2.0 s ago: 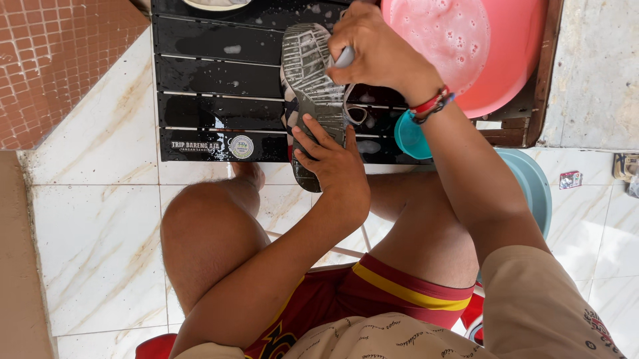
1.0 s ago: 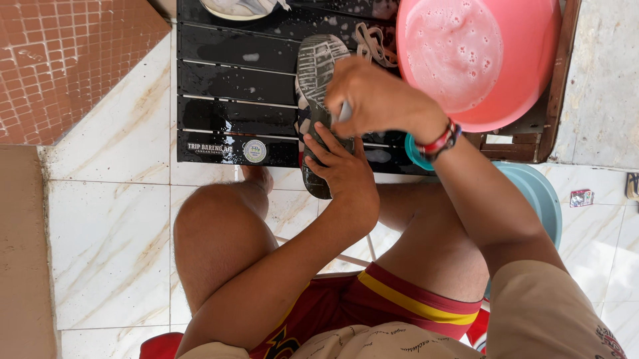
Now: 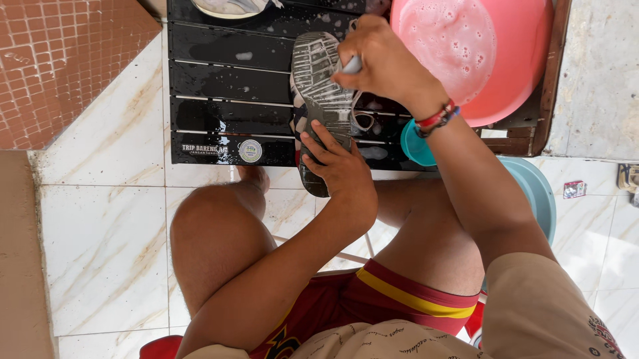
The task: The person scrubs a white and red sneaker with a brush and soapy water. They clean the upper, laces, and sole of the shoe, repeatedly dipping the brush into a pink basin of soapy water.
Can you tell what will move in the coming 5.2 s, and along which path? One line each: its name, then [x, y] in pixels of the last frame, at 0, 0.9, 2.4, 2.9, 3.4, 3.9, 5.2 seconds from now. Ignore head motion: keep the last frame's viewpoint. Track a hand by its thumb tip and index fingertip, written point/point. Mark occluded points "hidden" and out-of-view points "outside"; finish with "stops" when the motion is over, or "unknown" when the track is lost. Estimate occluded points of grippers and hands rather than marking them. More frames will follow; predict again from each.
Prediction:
pale blue scrub brush with loop handle: [351, 61] [320, 82] [446, 54] [439, 51] [450, 41] [445, 31] [460, 68]
right hand: [327, 89]/[353, 83] [311, 81]/[322, 83] [445, 49]/[447, 41] [432, 44]/[440, 39] [436, 39]/[444, 32] [435, 29]/[440, 22] [451, 64]/[459, 54]

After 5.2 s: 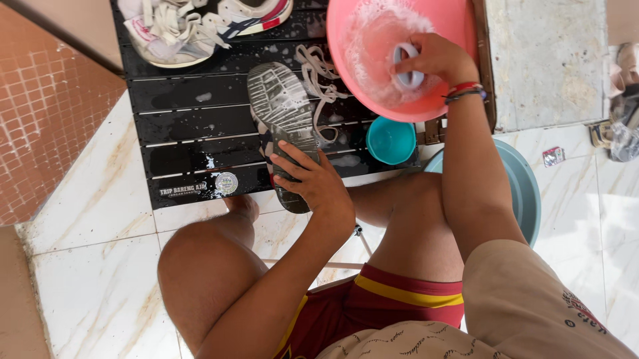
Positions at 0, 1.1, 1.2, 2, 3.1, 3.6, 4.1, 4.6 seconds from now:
pale blue scrub brush with loop handle: [406, 67] [334, 57] [307, 87] [281, 115] [278, 82] [277, 105] [279, 109] [276, 86]
left hand: [317, 152]/[283, 146] [323, 150]/[289, 142] [323, 151]/[290, 141] [325, 154]/[294, 142] [325, 155]/[298, 142] [325, 160]/[303, 143] [324, 151]/[293, 141] [325, 153]/[295, 141]
right hand: [397, 66]/[403, 55] [326, 52]/[315, 37] [303, 93]/[289, 67] [287, 133]/[265, 113] [275, 103]/[264, 82] [277, 120]/[263, 103] [278, 131]/[264, 111] [267, 106]/[261, 85]

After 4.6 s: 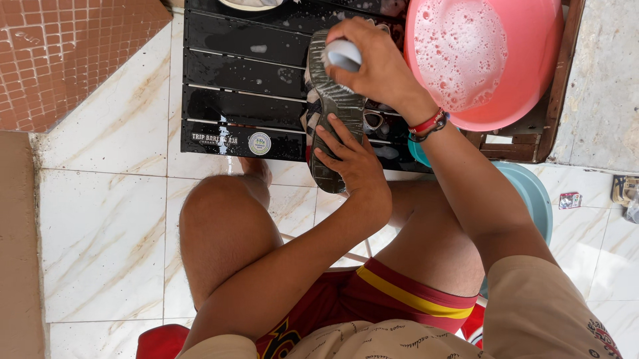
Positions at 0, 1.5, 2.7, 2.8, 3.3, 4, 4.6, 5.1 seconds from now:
pale blue scrub brush with loop handle: [342, 56] [312, 79] [352, 55] [351, 61] [354, 55] [335, 137] [335, 150] [331, 129]
left hand: [362, 140]/[337, 120] [361, 138]/[333, 121] [335, 156]/[332, 111] [335, 157]/[329, 78] [327, 162]/[334, 58] [325, 164]/[331, 60] [316, 173]/[324, 64] [317, 173]/[325, 64]
right hand: [326, 75]/[328, 50] [309, 93]/[302, 76] [337, 63]/[343, 46] [338, 61]/[346, 48] [345, 66]/[360, 45] [327, 143]/[328, 125] [326, 158]/[328, 143] [326, 141]/[328, 123]

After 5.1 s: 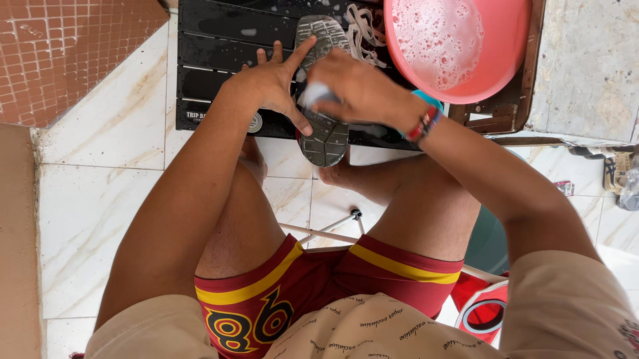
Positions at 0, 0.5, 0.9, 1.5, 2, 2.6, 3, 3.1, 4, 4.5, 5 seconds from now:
pale blue scrub brush with loop handle: [318, 96] [331, 80] [330, 97] [335, 68] [325, 97] [322, 67] [320, 56] [320, 56] [323, 65] [328, 93] [350, 95]
right hand: [315, 109]/[315, 90] [321, 92]/[328, 75] [320, 109]/[323, 91] [326, 83]/[336, 61] [320, 107]/[322, 86] [315, 88]/[319, 66] [313, 76]/[318, 54] [313, 75]/[319, 52] [315, 82]/[322, 66] [323, 100]/[326, 84] [342, 106]/[344, 86]

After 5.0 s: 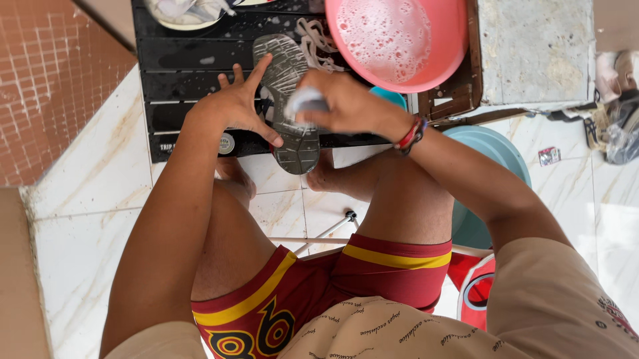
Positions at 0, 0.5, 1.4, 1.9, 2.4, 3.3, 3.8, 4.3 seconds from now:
pale blue scrub brush with loop handle: [306, 104] [383, 34] [299, 105] [293, 156] [293, 162] [299, 127] [301, 162] [299, 183]
left hand: [279, 147]/[266, 55] [284, 145]/[272, 54] [284, 103]/[273, 54] stops
right hand: [301, 115]/[299, 96] [376, 41]/[388, 27] [296, 123]/[292, 102] [290, 162]/[286, 143] [286, 168]/[283, 151] [291, 140]/[296, 127] [296, 166]/[297, 154] [297, 192]/[292, 176]

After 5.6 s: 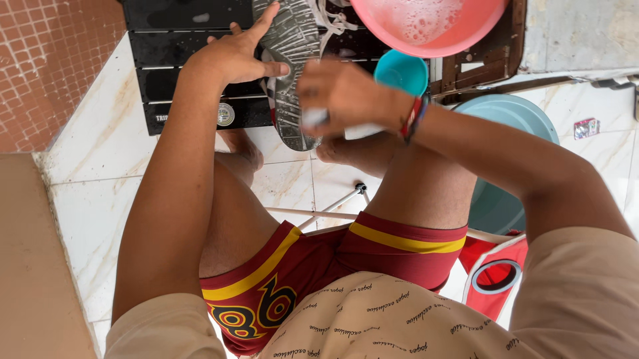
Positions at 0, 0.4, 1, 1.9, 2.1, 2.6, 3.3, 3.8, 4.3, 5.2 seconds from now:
pale blue scrub brush with loop handle: [315, 116] [342, 75] [382, 15] [306, 75] [308, 114] [313, 78] [305, 121] [308, 74] [301, 76] [277, 122]

